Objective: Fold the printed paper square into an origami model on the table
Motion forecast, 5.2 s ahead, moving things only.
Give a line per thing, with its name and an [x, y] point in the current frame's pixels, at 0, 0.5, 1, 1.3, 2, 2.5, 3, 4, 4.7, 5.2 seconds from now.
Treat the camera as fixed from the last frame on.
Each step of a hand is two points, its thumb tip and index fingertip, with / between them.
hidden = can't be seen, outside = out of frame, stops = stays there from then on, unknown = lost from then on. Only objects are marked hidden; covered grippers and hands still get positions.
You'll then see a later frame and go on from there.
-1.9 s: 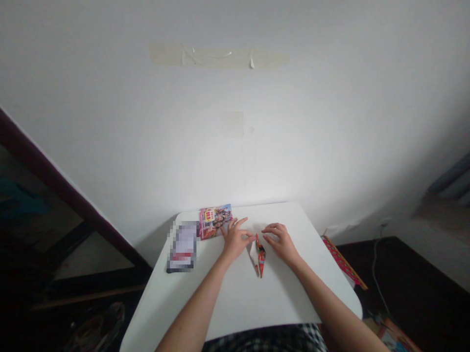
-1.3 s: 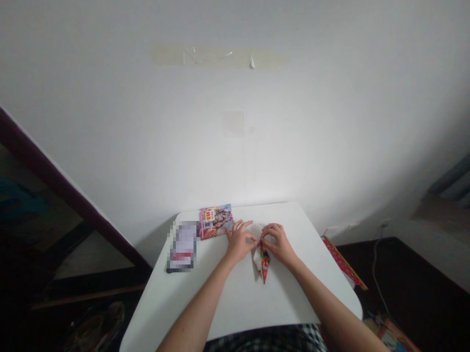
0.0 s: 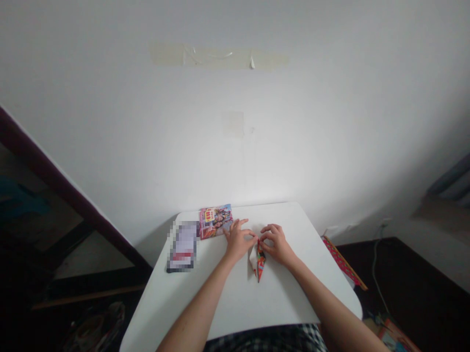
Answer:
folded red printed origami paper: [258, 259] [257, 246] [260, 243] stops
left hand: [255, 238]/[256, 238] [251, 232]/[251, 226] [252, 241]/[254, 239] [253, 242]/[254, 241] [254, 243]/[256, 241] [255, 245]/[257, 241] [257, 248]/[256, 245] [256, 247]/[257, 245] [256, 246]/[253, 245] [252, 241]/[251, 242]

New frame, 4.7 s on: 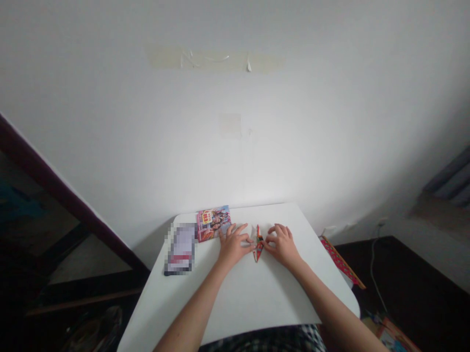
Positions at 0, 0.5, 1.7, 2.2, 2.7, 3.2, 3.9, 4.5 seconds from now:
right hand: [264, 242]/[265, 245] [263, 240]/[262, 239] [263, 247]/[261, 237] [262, 246]/[261, 238] [263, 241]/[261, 237] [263, 245]/[262, 237] [261, 253]/[262, 236] [263, 246]/[263, 235]

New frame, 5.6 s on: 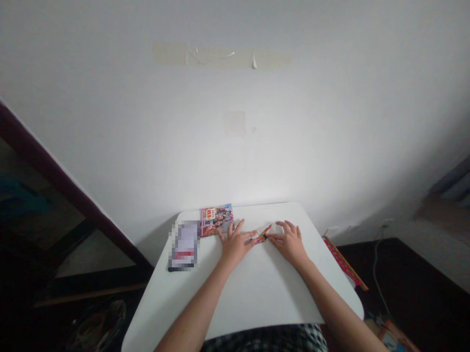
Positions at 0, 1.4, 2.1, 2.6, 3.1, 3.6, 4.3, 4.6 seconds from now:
right hand: [271, 237]/[268, 235] [273, 233]/[271, 231] [275, 230]/[273, 227] [278, 229]/[275, 221] [266, 242]/[265, 236] [271, 237]/[263, 233] [265, 248]/[259, 239] [265, 253]/[259, 244]

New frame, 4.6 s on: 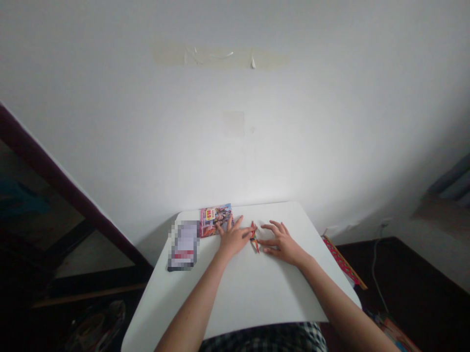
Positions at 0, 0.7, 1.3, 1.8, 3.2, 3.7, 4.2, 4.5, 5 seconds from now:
left hand: [252, 234]/[255, 229] [252, 234]/[254, 228] [252, 234]/[255, 228] [254, 237]/[255, 229] [254, 239]/[256, 226] [252, 238]/[253, 234] [256, 244]/[253, 235] [257, 250]/[253, 235] [257, 249]/[253, 233]
right hand: [264, 252]/[258, 244] [264, 259]/[259, 254] [263, 260]/[260, 259] [267, 241]/[263, 239] [265, 250]/[263, 243] [264, 235]/[262, 235] [263, 241]/[263, 235] stops

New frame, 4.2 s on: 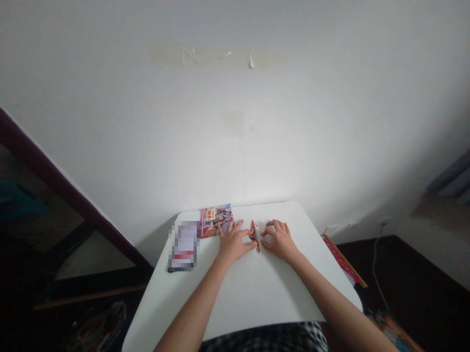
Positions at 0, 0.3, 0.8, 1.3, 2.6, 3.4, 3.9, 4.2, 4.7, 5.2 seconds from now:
left hand: [256, 244]/[253, 235] [257, 249]/[253, 235] [257, 249]/[253, 233] [257, 253]/[253, 233] [255, 250]/[256, 234] [250, 243]/[254, 237] [254, 236]/[257, 231] [251, 234]/[252, 227] [253, 243]/[257, 232] [255, 245]/[254, 237]
right hand: [263, 241]/[263, 235] [263, 245]/[263, 236] [263, 243]/[262, 238] [261, 248]/[263, 237] [266, 243]/[262, 237] [267, 243]/[263, 236] [267, 237]/[265, 235] [270, 231]/[270, 234] [265, 236]/[267, 231] [264, 241]/[259, 232]

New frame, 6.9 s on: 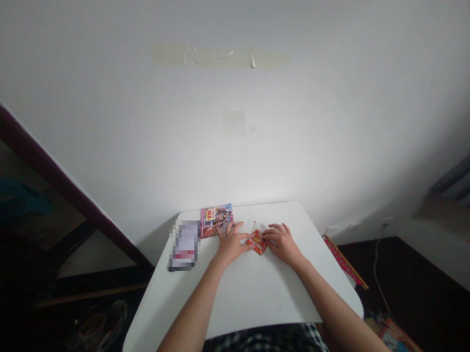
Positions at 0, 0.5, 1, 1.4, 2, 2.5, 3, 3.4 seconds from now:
right hand: [267, 242]/[260, 239] [266, 246]/[261, 243] [264, 246]/[262, 245] [264, 247]/[262, 245] [263, 249]/[260, 245] [261, 248]/[261, 250] [263, 243]/[261, 245] [264, 250]/[260, 250]

